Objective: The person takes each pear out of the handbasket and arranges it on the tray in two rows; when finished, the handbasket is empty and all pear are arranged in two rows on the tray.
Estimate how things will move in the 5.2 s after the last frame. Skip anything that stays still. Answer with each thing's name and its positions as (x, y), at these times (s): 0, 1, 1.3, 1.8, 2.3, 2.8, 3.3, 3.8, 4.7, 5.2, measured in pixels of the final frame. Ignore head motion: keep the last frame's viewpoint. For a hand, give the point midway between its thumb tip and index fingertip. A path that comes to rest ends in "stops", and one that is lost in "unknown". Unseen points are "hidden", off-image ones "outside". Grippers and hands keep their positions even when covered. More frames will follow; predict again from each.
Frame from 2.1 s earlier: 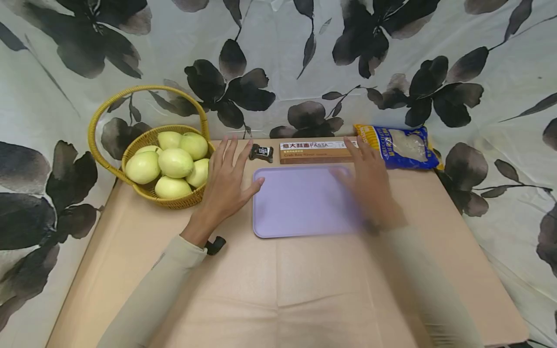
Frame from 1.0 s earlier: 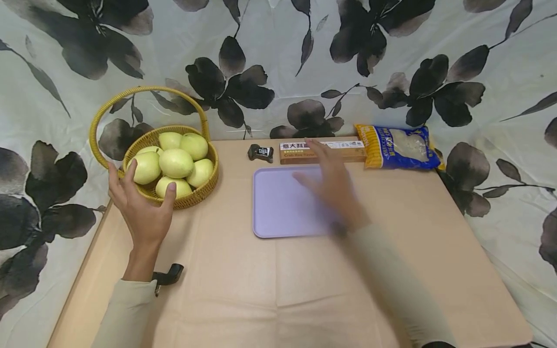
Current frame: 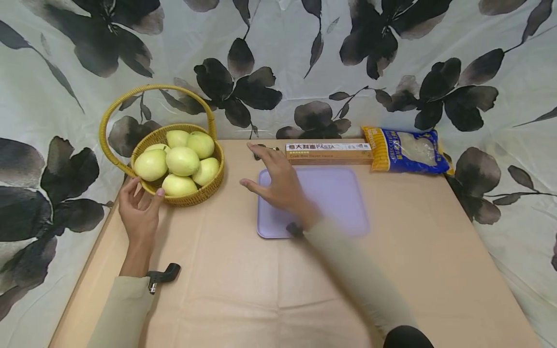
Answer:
pale green pear: (182, 160) (182, 160) (182, 160) (181, 161) (186, 153) (214, 151) (243, 153) (262, 164) (268, 172) (269, 171)
right hand: (241, 162) (182, 162) (175, 160) (172, 159) (177, 152) (207, 149) (239, 152) (259, 162) (265, 169) (256, 161)

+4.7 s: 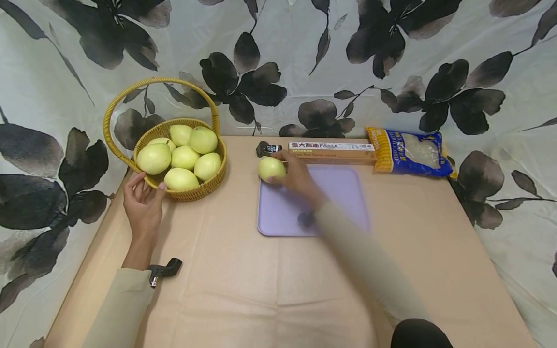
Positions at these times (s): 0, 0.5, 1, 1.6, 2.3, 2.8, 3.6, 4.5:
pale green pear: (203, 140) (203, 140) (203, 140) (203, 140) (199, 139) (200, 141) (202, 140) (232, 140)
right hand: (268, 167) (259, 159) (223, 147) (197, 137) (190, 134) (194, 138) (196, 137) (228, 136)

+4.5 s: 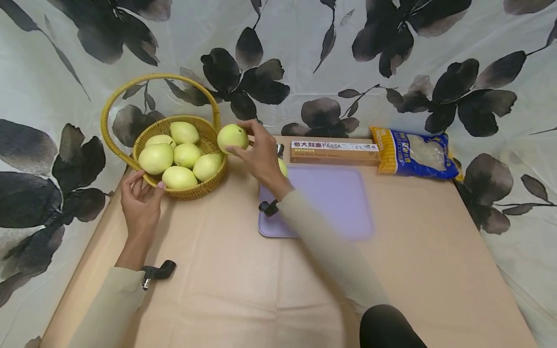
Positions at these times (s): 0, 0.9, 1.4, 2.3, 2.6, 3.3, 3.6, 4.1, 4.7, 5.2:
pale green pear: (232, 139) (288, 146) (305, 163) (309, 172) (306, 170) stops
right hand: (229, 135) (288, 139) (306, 157) (313, 169) (311, 170) (310, 168) (305, 160) (260, 152) (214, 158) (200, 161)

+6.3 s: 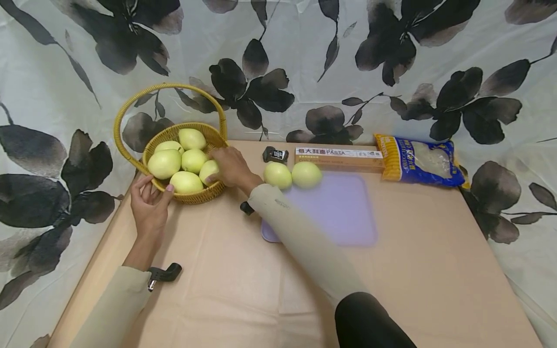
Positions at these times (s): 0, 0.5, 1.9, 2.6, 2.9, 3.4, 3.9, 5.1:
pale green pear: (210, 172) (211, 166) (244, 150) (289, 151) (309, 154) (335, 161) (341, 174) (338, 178)
right hand: (203, 170) (204, 163) (238, 147) (287, 146) (307, 149) (336, 155) (342, 169) (327, 159)

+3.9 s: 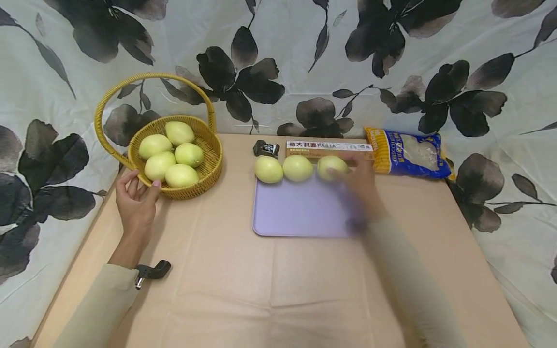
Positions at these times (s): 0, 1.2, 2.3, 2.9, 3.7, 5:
pale green pear: (181, 176) (181, 176) (181, 176) (181, 176) (178, 173) (190, 161)
right hand: (333, 163) (317, 152) (216, 159) (181, 167) (168, 173) (181, 156)

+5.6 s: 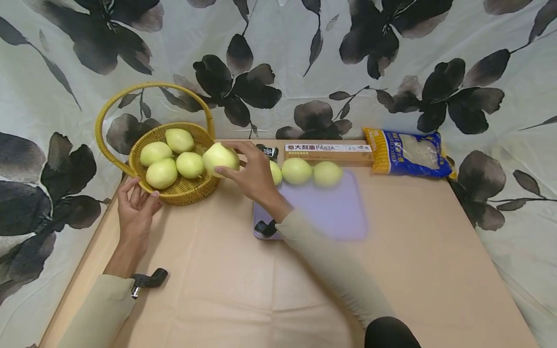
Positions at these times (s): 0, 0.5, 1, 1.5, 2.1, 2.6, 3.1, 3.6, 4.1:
pale green pear: (220, 160) (254, 158) (292, 157) (335, 158) (355, 171) (347, 173) stops
right hand: (215, 156) (251, 153) (292, 151) (339, 150) (360, 162) (350, 165) (351, 155) (288, 146) (216, 154)

